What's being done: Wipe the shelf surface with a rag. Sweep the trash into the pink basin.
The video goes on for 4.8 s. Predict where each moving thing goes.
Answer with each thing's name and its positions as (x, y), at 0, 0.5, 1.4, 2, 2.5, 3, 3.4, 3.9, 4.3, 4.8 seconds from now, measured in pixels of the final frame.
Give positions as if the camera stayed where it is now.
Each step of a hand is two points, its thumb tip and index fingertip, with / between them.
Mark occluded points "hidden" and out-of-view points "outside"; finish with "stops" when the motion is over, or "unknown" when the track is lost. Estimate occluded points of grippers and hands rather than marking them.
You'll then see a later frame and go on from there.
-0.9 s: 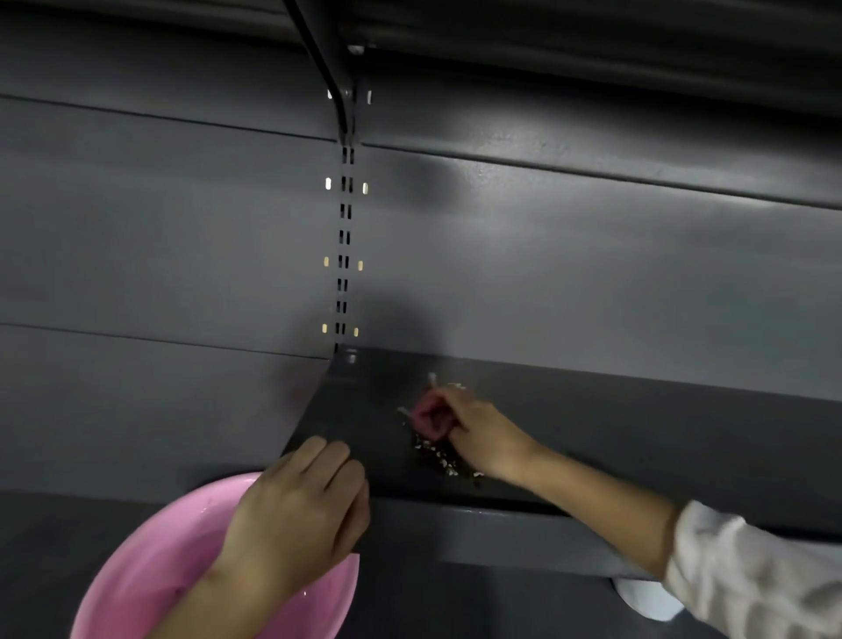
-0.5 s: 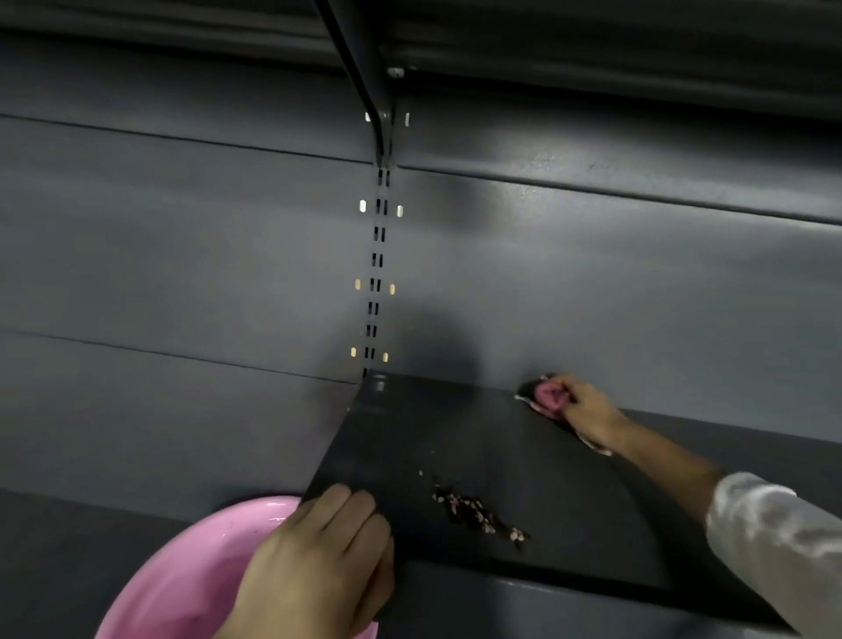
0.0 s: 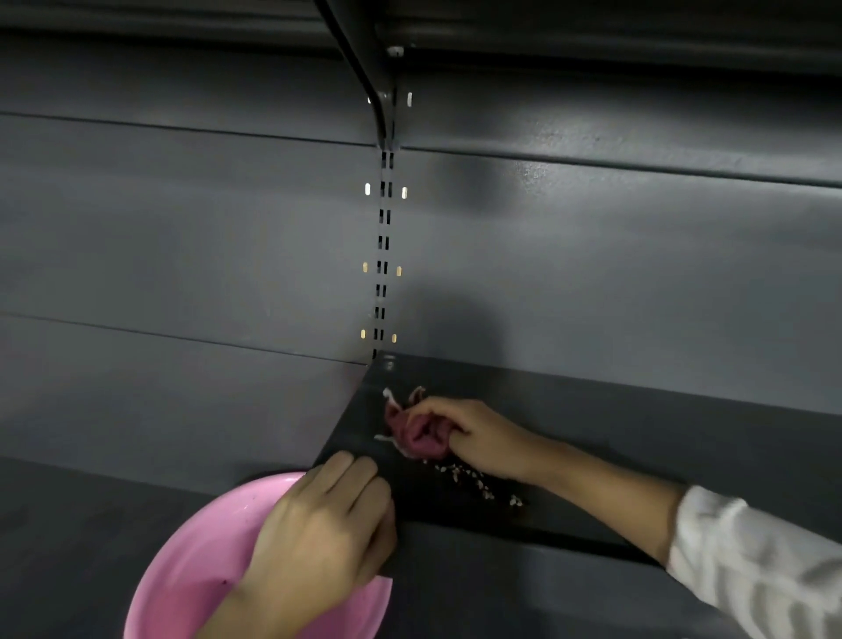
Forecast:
dark pink rag: (418, 431) (672, 448) (550, 470) (546, 464) (548, 461) (534, 466) (506, 476) (352, 460) (372, 471) (267, 454)
pink plastic basin: (250, 580) (250, 580) (250, 580) (250, 580) (275, 594) (294, 560) (299, 570) (329, 585) (328, 589) (318, 580)
pile of dark crumbs: (474, 482) (474, 482) (474, 482) (474, 482) (474, 482) (474, 482) (474, 482) (356, 476) (350, 473) outside
left hand: (383, 490)/(363, 517) (348, 480)/(335, 505) (320, 498)/(320, 519) (195, 539)/(189, 513) (163, 607)/(157, 607) (188, 539)/(191, 536) (182, 529)/(195, 521) (211, 515)/(230, 504) (199, 524)/(217, 507) (194, 518)/(215, 502)
right hand: (447, 427)/(401, 417) (684, 461)/(661, 452) (566, 482)/(548, 432) (555, 476)/(539, 449) (558, 483)/(552, 441) (547, 485)/(538, 427) (512, 473)/(499, 465) (369, 466)/(343, 450) (375, 468)/(365, 448) (278, 460)/(247, 447)

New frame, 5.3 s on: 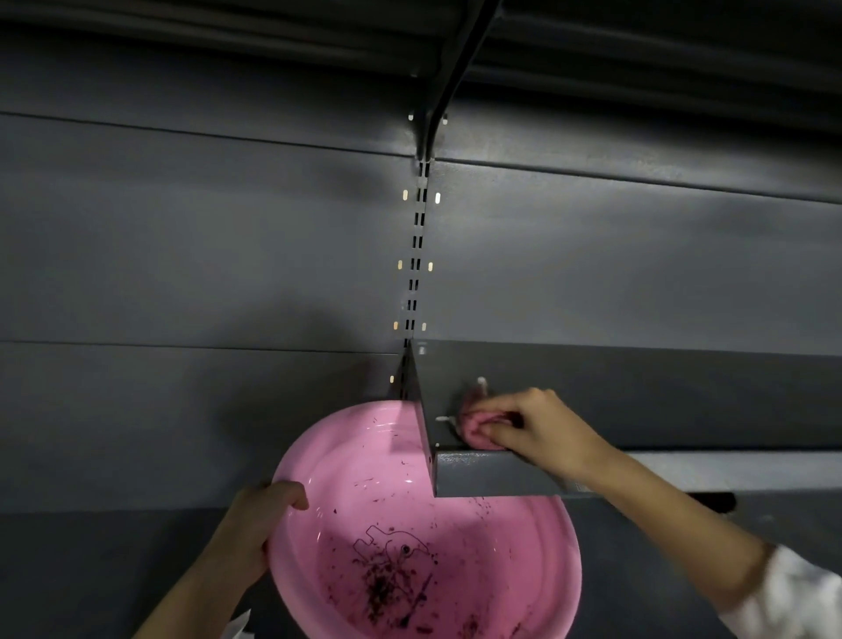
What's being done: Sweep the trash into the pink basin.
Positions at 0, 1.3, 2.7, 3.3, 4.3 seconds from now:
dark pink rag: (482, 426) (413, 436) (299, 511) (337, 556) (318, 592)
pink plastic basin: (424, 538) (451, 544) (309, 573) (300, 551) (306, 555)
left hand: (304, 510)/(312, 504) (327, 511)/(327, 497) (214, 573)/(223, 557) (227, 576)/(236, 559) (221, 545)/(206, 549)
right hand: (484, 431)/(460, 423) (403, 432)/(399, 422) (309, 544)/(300, 527) (330, 560)/(333, 548) (355, 573)/(325, 544)

